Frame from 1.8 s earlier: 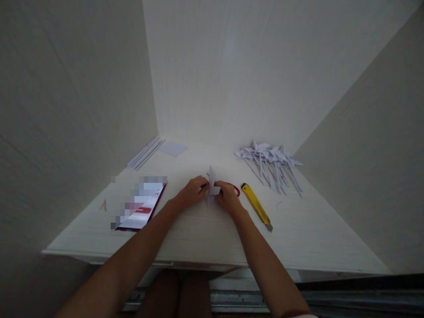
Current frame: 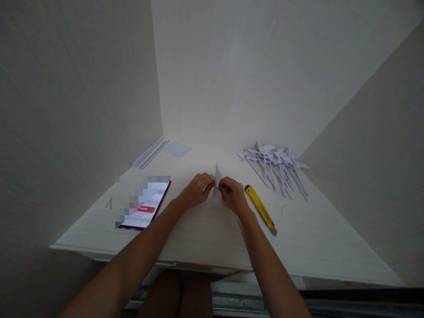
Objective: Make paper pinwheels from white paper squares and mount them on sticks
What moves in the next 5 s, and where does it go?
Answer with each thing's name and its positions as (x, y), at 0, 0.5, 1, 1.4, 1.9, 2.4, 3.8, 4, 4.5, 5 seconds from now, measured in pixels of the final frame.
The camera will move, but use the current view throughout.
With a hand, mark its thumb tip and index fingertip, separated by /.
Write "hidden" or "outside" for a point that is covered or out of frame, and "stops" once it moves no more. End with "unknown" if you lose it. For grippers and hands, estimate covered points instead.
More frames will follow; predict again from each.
white paper pinwheel head: (217, 180) (235, 177) (230, 177) (230, 177) (267, 170) (264, 167) (262, 167) (264, 168) (262, 171) (260, 170)
white paper stick: hidden hidden hidden (155, 144) (227, 166) (227, 175) (228, 177) (229, 178) (232, 177) (241, 170)
left hand: (213, 184)/(215, 187) (177, 153)/(184, 152) unknown
right hand: (219, 186)/(216, 188) (238, 177)/(236, 175) (233, 178)/(231, 177) (233, 178)/(231, 177) (262, 175)/(262, 181) (258, 172)/(256, 177) (257, 172)/(255, 179) (258, 173)/(255, 179) (255, 173)/(255, 169) (254, 172)/(254, 166)

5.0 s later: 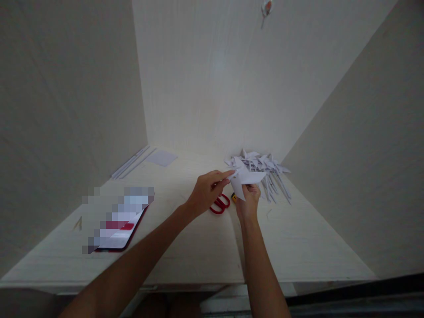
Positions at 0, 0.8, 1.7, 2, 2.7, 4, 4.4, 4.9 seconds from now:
white paper pinwheel head: (244, 177) (239, 178) (238, 178) (237, 179) (237, 178) (204, 155) (204, 151) (249, 146)
white paper stick: (225, 178) (218, 180) (220, 182) (219, 182) (220, 184) (197, 194) (201, 189) (249, 173)
left hand: (228, 181)/(235, 172) (221, 183)/(228, 171) (221, 184)/(227, 180) (221, 184)/(226, 177) (222, 188)/(228, 180) (203, 169)/(206, 168) (206, 170)/(208, 171) (215, 181)/(215, 176)
right hand: (237, 179)/(238, 173) (231, 180)/(232, 180) (231, 181)/(231, 182) (231, 181)/(229, 180) (230, 183)/(230, 181) (188, 207)/(193, 217) (195, 200)/(198, 211) (246, 179)/(246, 186)

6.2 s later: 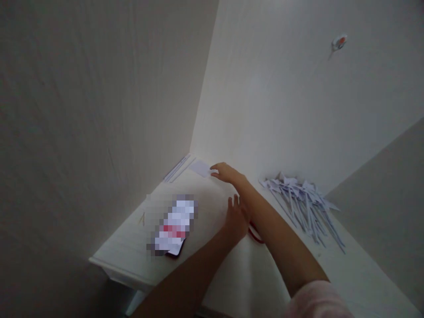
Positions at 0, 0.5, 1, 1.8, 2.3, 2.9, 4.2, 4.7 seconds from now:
white paper square: (201, 168) (199, 167) (210, 159) (241, 254) (243, 260) (247, 271) (259, 276) (252, 274)
right hand: (212, 174)/(211, 169) (201, 177)/(202, 173) (220, 158)/(221, 161) (248, 283)/(239, 272) (257, 282)/(247, 274) (264, 274)/(264, 256) (274, 271)/(283, 251) (262, 265)/(266, 250)

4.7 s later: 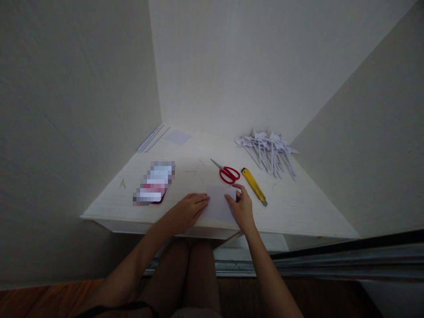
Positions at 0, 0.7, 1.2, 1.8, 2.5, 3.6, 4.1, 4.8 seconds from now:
white paper square: (220, 202) (214, 200) (214, 199) (213, 201) (212, 202) (210, 203) (211, 204) (221, 188)
left hand: (203, 209)/(210, 205) (201, 208)/(211, 204) (202, 207)/(210, 206) (200, 206)/(209, 202) (200, 207)/(208, 202) (201, 206)/(211, 195) (209, 211)/(211, 194) (212, 196)/(215, 183)
right hand: (228, 195)/(232, 186) (225, 203)/(218, 198) (223, 208)/(214, 197) (222, 210)/(210, 200) (223, 210)/(210, 203) (222, 211)/(209, 204) (225, 209)/(214, 201) (230, 192)/(226, 185)

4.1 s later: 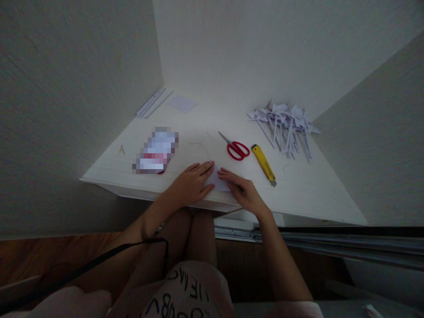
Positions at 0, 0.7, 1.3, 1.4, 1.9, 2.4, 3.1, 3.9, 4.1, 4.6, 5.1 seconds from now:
white paper square: (216, 179) (229, 163) (225, 153) (221, 152) (221, 156) (221, 157) (221, 161) (224, 162) (225, 162) (222, 161) (219, 154)
left hand: (214, 186)/(217, 169) (218, 171)/(223, 157) (220, 150)/(219, 150) (216, 149)/(214, 151) (216, 153)/(213, 152) (215, 153)/(213, 155) (215, 155)/(213, 158) (217, 157)/(215, 160) (218, 158)/(215, 162) (213, 153)/(211, 159) (210, 151)/(208, 156)
right hand: (231, 185)/(219, 176) (239, 168)/(235, 161) (234, 145)/(244, 129) (228, 145)/(242, 128) (227, 147)/(228, 139) (227, 147)/(227, 140) (235, 145)/(232, 145) (243, 143)/(237, 144) (247, 142)/(240, 143) (229, 150)/(224, 154) (218, 164)/(215, 164)

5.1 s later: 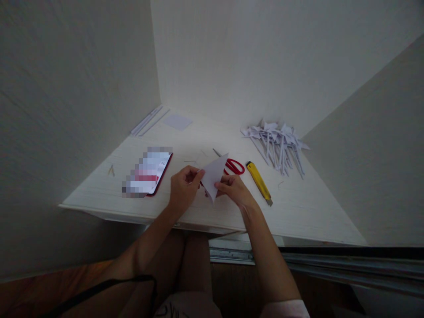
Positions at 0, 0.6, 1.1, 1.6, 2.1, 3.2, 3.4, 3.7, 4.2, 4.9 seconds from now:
white paper square: (213, 175) (209, 172) (208, 168) (211, 177) (206, 201) (235, 200) (224, 202) (219, 202) (212, 203) (214, 197)
left hand: (204, 172)/(202, 177) (200, 168)/(198, 173) (198, 163)/(195, 169) (205, 187)/(218, 174) (218, 208)/(221, 210) (205, 178)/(206, 171) (221, 184)/(225, 179) (221, 185)/(231, 181) (212, 174)/(215, 176) (224, 197)/(229, 197)
right hand: (213, 185)/(209, 185) (210, 196)/(208, 195) (221, 193)/(214, 190) (220, 198)/(219, 209) (222, 210)/(221, 211) (256, 202)/(257, 212) (244, 200)/(244, 210) (233, 198)/(228, 206) (219, 198)/(216, 206) (227, 171)/(225, 172)

